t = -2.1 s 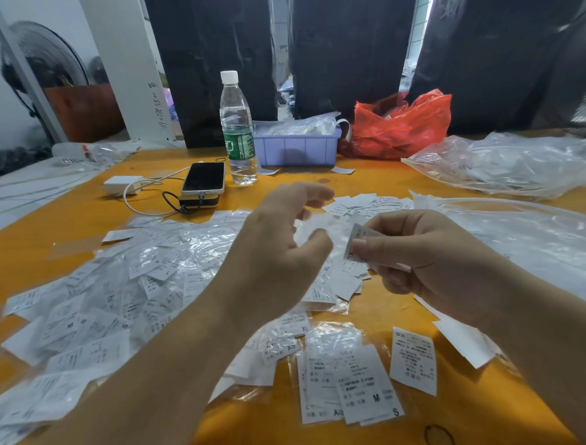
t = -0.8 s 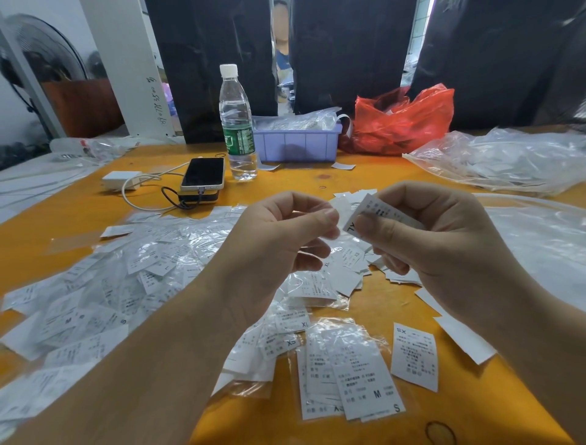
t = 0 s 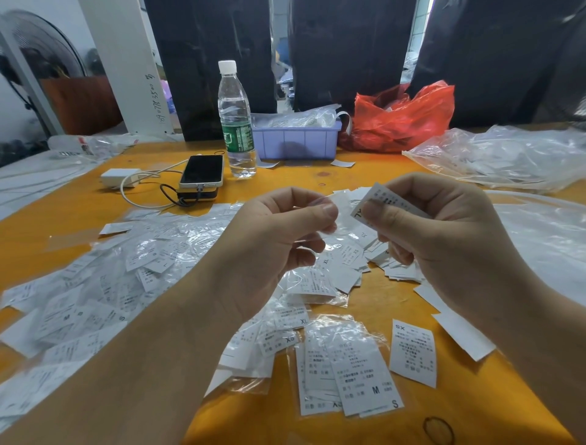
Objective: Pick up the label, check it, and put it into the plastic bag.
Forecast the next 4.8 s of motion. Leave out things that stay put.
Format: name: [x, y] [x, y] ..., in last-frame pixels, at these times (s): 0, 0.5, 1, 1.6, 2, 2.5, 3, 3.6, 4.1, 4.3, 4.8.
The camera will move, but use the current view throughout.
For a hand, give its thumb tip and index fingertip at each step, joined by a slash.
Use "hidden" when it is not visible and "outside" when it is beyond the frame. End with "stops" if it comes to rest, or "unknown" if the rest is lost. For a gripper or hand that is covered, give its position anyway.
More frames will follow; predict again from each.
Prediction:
white XL size label: [385, 204] [372, 218] [366, 227] [360, 254] [361, 261] [368, 254] [373, 235] [371, 231] [365, 247] [367, 248] [367, 233]
left hand: [342, 215]/[342, 215] [346, 219]/[346, 218] [348, 222]/[347, 214] [356, 227]/[353, 205] [353, 228]/[347, 210] [356, 242]/[349, 217] [351, 238]/[346, 223] [341, 211]/[343, 225] [346, 217]/[345, 224] [348, 217]/[347, 226] [349, 230]/[349, 224]
right hand: [366, 213]/[363, 216] [354, 231]/[348, 231] [348, 239]/[335, 242] [346, 229]/[336, 250] [340, 240]/[332, 256] [350, 234]/[337, 246] [355, 225]/[341, 234] [361, 223]/[347, 234] [352, 244]/[341, 252] [346, 249]/[338, 255] [345, 246]/[337, 239]

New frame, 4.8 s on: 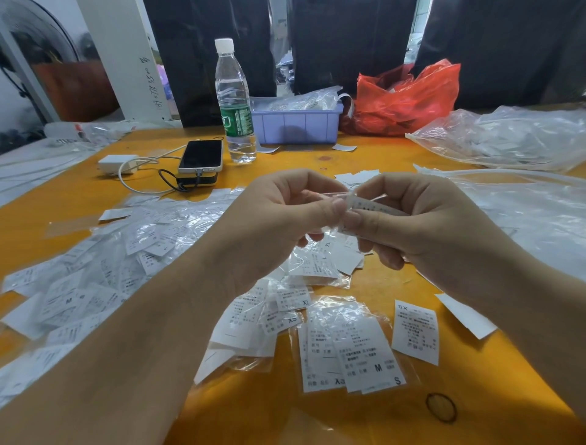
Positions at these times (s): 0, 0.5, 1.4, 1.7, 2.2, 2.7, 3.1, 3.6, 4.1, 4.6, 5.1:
white XL size label: [370, 211] [367, 216] [365, 227] [367, 220] [362, 218] [349, 211] [336, 211] [324, 212] [320, 223] [311, 240] hidden
small clear plastic bag: [331, 207] [330, 212] [324, 224] [322, 217] [318, 219] [321, 215] [323, 215] [324, 215] [321, 224] [314, 240] hidden
left hand: [351, 209]/[351, 203] [354, 235]/[347, 205] [343, 252]/[353, 217] [334, 231]/[346, 212] [342, 245]/[351, 207] [346, 242]/[348, 206] [337, 228]/[343, 206] [338, 221]/[342, 204] [328, 217]/[326, 210] [311, 227]/[316, 215] [253, 220]/[267, 196]
right hand: [347, 223]/[339, 218] [347, 229]/[340, 232] [342, 238]/[349, 242] [343, 234]/[351, 234] [342, 235]/[349, 235] [344, 223]/[353, 229] [344, 225]/[355, 235] [349, 222]/[359, 232] [342, 227]/[353, 240] [347, 228]/[347, 243] [332, 265]/[341, 239]

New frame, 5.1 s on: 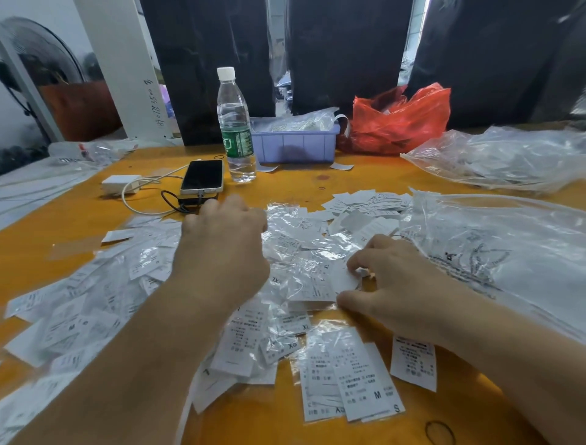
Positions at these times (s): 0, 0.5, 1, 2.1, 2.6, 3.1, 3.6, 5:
white XXL size label: [345, 277] [337, 274] hidden [385, 294] [376, 286] [294, 225] [327, 243] [391, 192]
small clear plastic bag: hidden hidden hidden hidden [462, 257] [380, 222] [354, 266] [334, 232]
left hand: [253, 244]/[267, 220] [328, 284]/[334, 272] [355, 224]/[346, 245] [381, 292]/[403, 315] [380, 279]/[405, 290] [304, 207]/[320, 216] [353, 240]/[355, 240] [330, 225]/[339, 217]
right hand: [331, 289]/[339, 261] [347, 275]/[348, 272] [347, 248]/[345, 250] [513, 301]/[489, 284] [440, 265]/[430, 231] [360, 220]/[349, 171] [357, 265]/[343, 223] [394, 191]/[390, 195]

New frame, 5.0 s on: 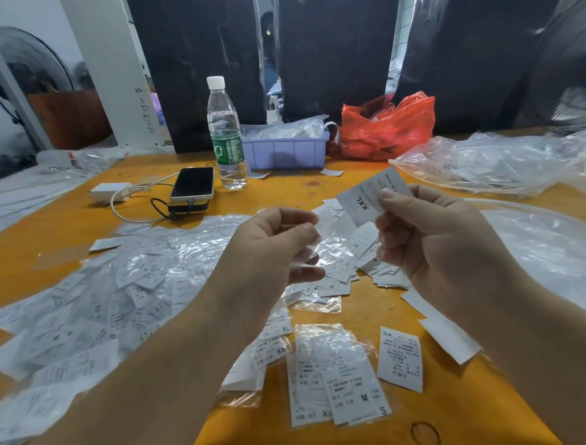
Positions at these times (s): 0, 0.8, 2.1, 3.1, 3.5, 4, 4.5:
white XXL size label: [374, 196] [359, 208] [375, 195] [368, 200] [377, 195] [363, 206] [351, 219]
small clear plastic bag: [320, 237] [315, 240] [319, 230] [324, 236] [326, 236] [324, 236] [311, 227]
left hand: [316, 229]/[325, 222] [317, 226]/[321, 219] [310, 220]/[314, 211] [322, 223]/[327, 218] [322, 226]/[327, 218] [318, 223]/[326, 219] [302, 214]/[310, 210]
right hand: [377, 196]/[374, 200] [356, 218]/[355, 215] [373, 201]/[370, 198] [365, 206]/[365, 201] [375, 198]/[376, 194] [361, 211]/[362, 215] [351, 225]/[349, 225]

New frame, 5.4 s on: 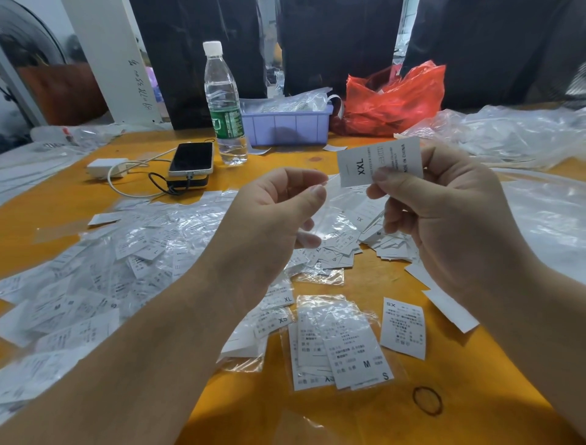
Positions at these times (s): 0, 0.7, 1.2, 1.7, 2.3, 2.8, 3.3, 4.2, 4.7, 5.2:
white XXL size label: [379, 162] [368, 171] [362, 178] [358, 182] [376, 178] [375, 179] [376, 179] [369, 180] [356, 180] [355, 190]
small clear plastic bag: [326, 200] [321, 200] [311, 192] [307, 196] [326, 200] [324, 204] [329, 204] [333, 230] [333, 239] [328, 240]
left hand: [324, 191]/[332, 182] [315, 185]/[330, 180] [305, 176]/[319, 168] [303, 179]/[313, 166] [312, 183]/[319, 171] [314, 184]/[323, 175] [322, 186]/[333, 188] [348, 217]/[350, 206] [356, 232]/[350, 218] [353, 234]/[347, 215]
right hand: [376, 170]/[377, 163] [367, 176]/[367, 175] [359, 186]/[360, 184] [358, 195]/[355, 191] [375, 189]/[384, 190] [380, 191]/[378, 194] [377, 191]/[369, 192] [351, 205]/[355, 179] [341, 207]/[357, 145] [347, 222]/[340, 175]

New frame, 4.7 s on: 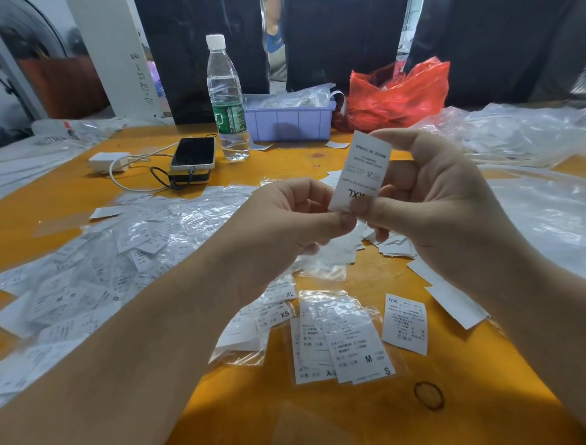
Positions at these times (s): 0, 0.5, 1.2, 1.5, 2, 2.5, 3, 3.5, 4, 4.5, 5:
white XXL size label: [361, 174] [360, 185] [376, 166] [369, 171] [361, 179] [362, 178] [362, 187] [359, 191] [357, 191] [361, 179] [371, 170]
left hand: [361, 227]/[354, 213] [357, 229]/[351, 210] [346, 218]/[345, 222] [345, 207]/[341, 216] [338, 208]/[345, 214] [344, 223]/[349, 215] [338, 234]/[352, 229] [336, 241]/[349, 233] [339, 245]/[359, 232] [326, 254]/[361, 237] [339, 226]/[354, 226]
right hand: [345, 202]/[362, 139] [351, 217]/[344, 170] [357, 198]/[367, 149] [353, 211]/[362, 152] [357, 206]/[350, 180] [355, 206]/[344, 189] [352, 200]/[340, 204] [348, 200]/[342, 212] [345, 203]/[333, 209] [350, 199]/[335, 193] [353, 200]/[340, 197]

